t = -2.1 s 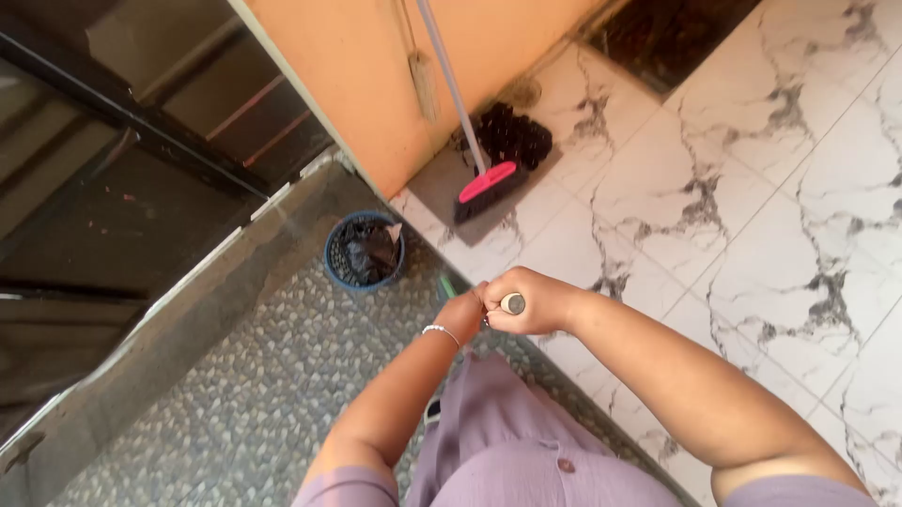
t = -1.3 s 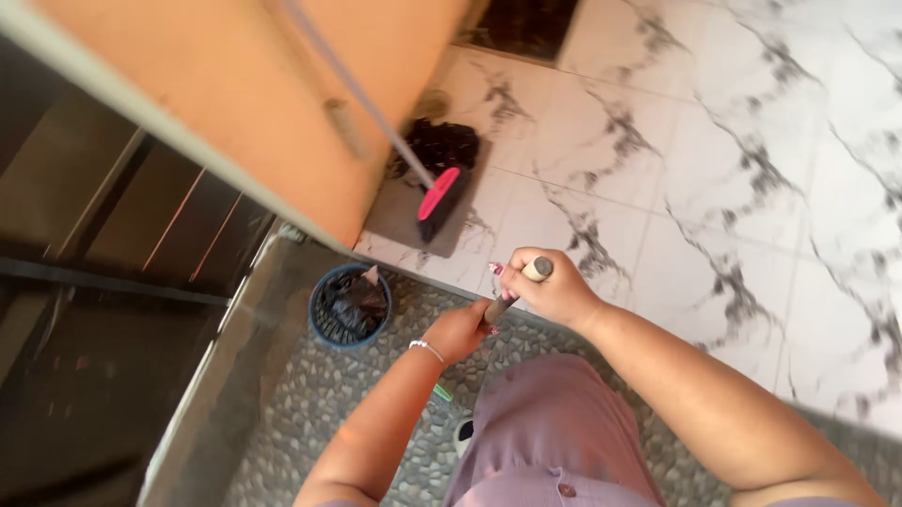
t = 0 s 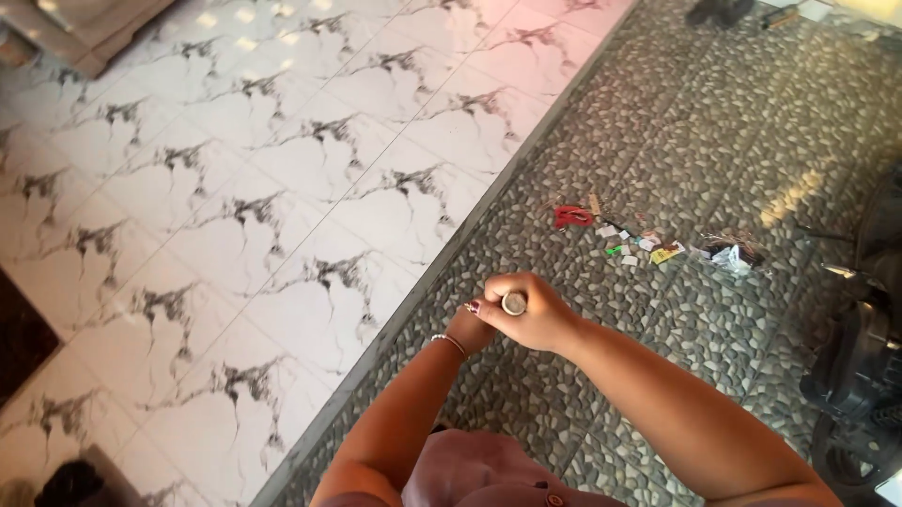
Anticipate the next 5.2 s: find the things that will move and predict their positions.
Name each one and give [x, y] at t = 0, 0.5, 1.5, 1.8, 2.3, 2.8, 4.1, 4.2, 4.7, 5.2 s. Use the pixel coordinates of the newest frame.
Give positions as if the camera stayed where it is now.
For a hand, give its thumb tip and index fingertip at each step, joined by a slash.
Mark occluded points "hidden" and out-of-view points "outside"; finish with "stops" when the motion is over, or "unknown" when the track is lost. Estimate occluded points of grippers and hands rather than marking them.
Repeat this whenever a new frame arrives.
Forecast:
green broom with wooden handle: [496, 310] [482, 141] outside outside outside outside outside outside outside outside
left hand: [502, 315]/[509, 311] [489, 180]/[497, 177] [580, 4]/[584, 1] outside outside outside outside outside outside outside
right hand: [475, 306]/[500, 313] [461, 102]/[475, 109] outside outside outside outside outside outside outside outside

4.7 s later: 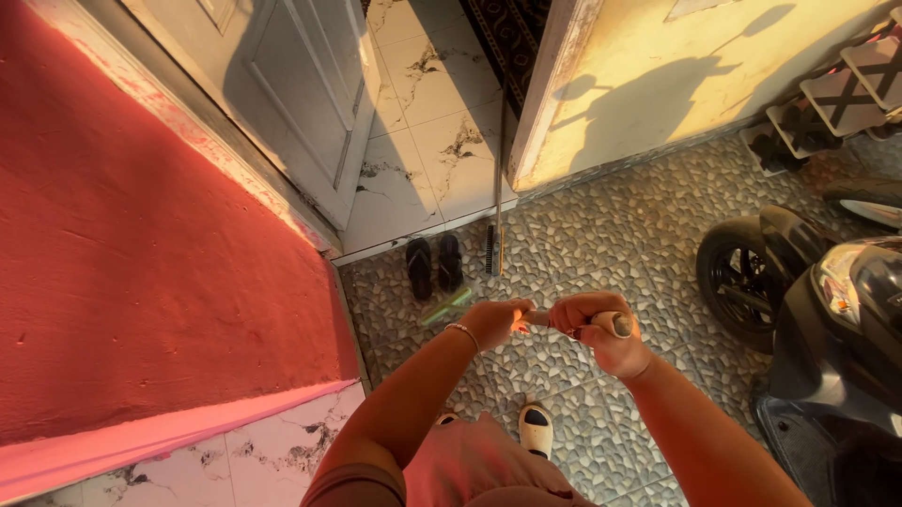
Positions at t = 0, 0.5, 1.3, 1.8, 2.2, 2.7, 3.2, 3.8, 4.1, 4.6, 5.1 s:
green broom with wooden handle: [530, 315] [601, 361] [634, 278] [681, 311] [683, 260] [661, 307] [682, 363] [640, 396] outside [577, 423] [584, 449]
left hand: [510, 327]/[527, 312] [578, 382]/[586, 383] [617, 275]/[619, 281] [645, 319]/[664, 311] [659, 271]/[674, 262] [652, 322]/[654, 316] [633, 365]/[660, 365] [611, 408]/[626, 415] [685, 493]/[696, 502] [534, 414]/[564, 406] [562, 444]/[581, 442]
right hand: [589, 337]/[598, 330] [651, 355]/[644, 362] [697, 334]/[713, 331] [750, 324]/[742, 330] [782, 300]/[782, 305] [745, 349]/[758, 353] [771, 418]/[781, 418] [691, 501]/[704, 501] outside [666, 486]/[660, 488] [658, 504]/outside

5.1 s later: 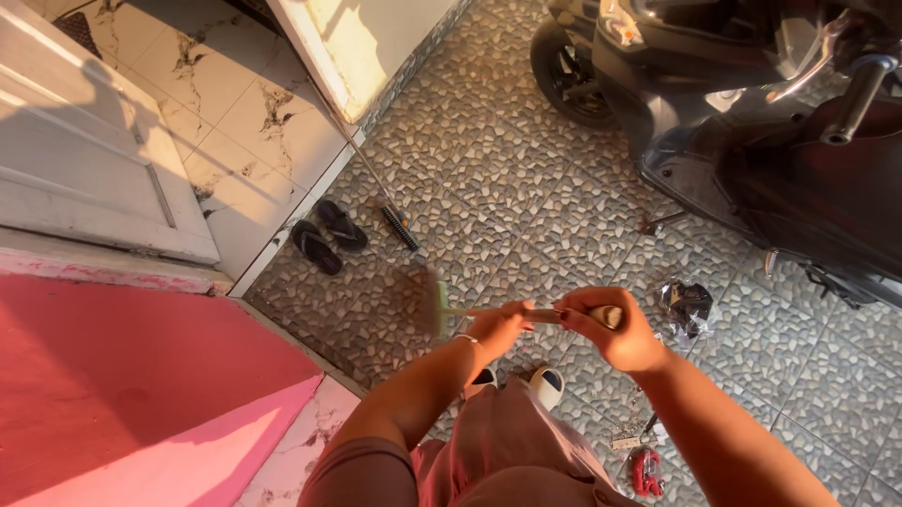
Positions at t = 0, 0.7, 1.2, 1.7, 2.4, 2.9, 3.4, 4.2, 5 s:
green broom with wooden handle: [519, 314] [507, 338] [537, 380] [684, 447] [603, 443] [730, 468] [589, 404] [795, 479] [640, 344]
yellow wrapper: [657, 360] [657, 360] [657, 360] [657, 360] [657, 360] [657, 360] [657, 360] [723, 404] [836, 413]
left hand: [518, 323]/[531, 311] [493, 349]/[500, 336] [528, 378]/[527, 373] [646, 438]/[655, 420] [578, 433]/[585, 424] [694, 460]/[700, 458] [579, 399]/[574, 395] [735, 470]/[730, 462] [610, 345]/[612, 346]
right hand: [566, 316]/[566, 323] [568, 331]/[560, 335] [582, 400]/[579, 400] [753, 480]/[754, 483] [666, 476]/[665, 476] outside [680, 472]/[666, 461] outside [725, 410]/[738, 421]

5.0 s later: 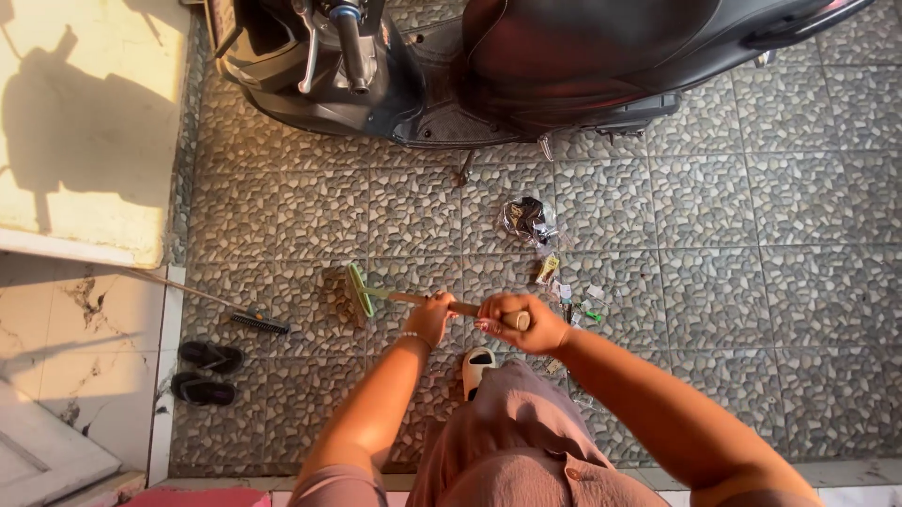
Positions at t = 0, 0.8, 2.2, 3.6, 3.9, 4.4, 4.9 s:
green broom with wooden handle: [440, 304] [622, 268] [710, 203] [621, 163] [592, 159] [579, 174] [615, 174]
black and clear plastic wrapper: [527, 220] [527, 220] [738, 196] [763, 198] stops
yellow wrapper: [548, 268] [650, 231] hidden [680, 262] stops
left hand: [447, 310]/[450, 309] [625, 279]/[627, 268] [679, 220]/[689, 213] [609, 181]/[618, 182] [592, 183]/[592, 188] [569, 193]/[575, 195] [593, 193]/[607, 188]
right hand: [484, 325]/[500, 324] [625, 268]/[630, 266] [745, 188]/[750, 180] [680, 159]/[672, 168] [636, 181]/[631, 189] [628, 188]/[634, 195] [701, 167]/[701, 177]

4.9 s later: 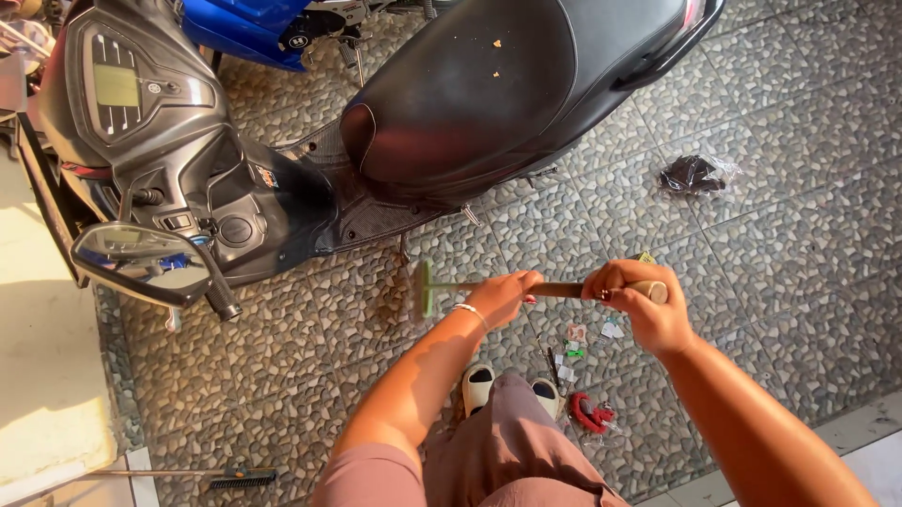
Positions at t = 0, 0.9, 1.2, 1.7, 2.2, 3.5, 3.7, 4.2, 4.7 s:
green broom with wooden handle: [536, 290] [567, 295] [466, 311] [454, 303] [473, 303] [542, 389] [624, 392] [753, 428] [634, 457]
left hand: [524, 293]/[536, 285] [552, 294]/[557, 288] [464, 315]/[464, 304] [460, 300]/[459, 296] [472, 303]/[469, 297] [525, 363]/[527, 382] [603, 366]/[595, 367] [699, 407]/[695, 399] [592, 444]/[594, 432]
right hand: [615, 297]/[618, 305] [598, 315]/[599, 311] [531, 299]/[528, 310] [489, 323]/[489, 325] [506, 325]/[509, 326] [592, 412]/[590, 415] [689, 440]/[682, 441] [821, 462]/[832, 477] [693, 484]/[691, 490]

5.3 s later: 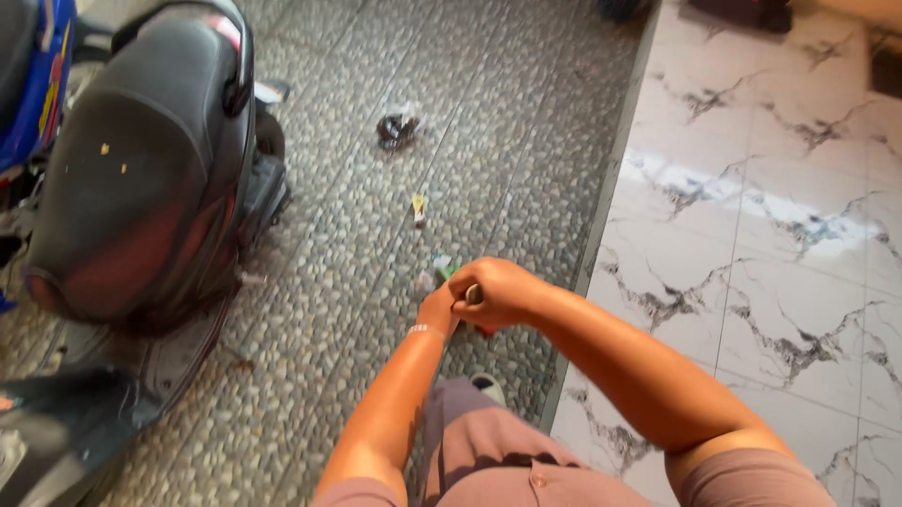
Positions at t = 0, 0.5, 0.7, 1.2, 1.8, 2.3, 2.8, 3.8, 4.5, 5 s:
green broom with wooden handle: [459, 293] [453, 318] [433, 360] [517, 311] [555, 293] [588, 304] [582, 270] [505, 282] [418, 339] [352, 369]
red crumpled scrap: [485, 331] [485, 331] [485, 331] [500, 292] [594, 205] stops
left hand: [472, 293]/[470, 274] [453, 326]/[448, 317] [426, 368]/[434, 362] [524, 306]/[523, 297] [529, 301]/[542, 296] [570, 311]/[578, 304] [568, 274]/[572, 265] [500, 273]/[510, 281] [423, 347]/[419, 342] [359, 373]/[364, 373]
right hand: [461, 313]/[468, 309] [484, 273]/[497, 288] [456, 330]/[463, 344] [526, 322]/[524, 322] [612, 266]/[619, 283] [617, 300]/[635, 303] [641, 297]/[652, 294] [519, 283]/[520, 285] [443, 286]/[459, 298] [353, 349]/[356, 351]

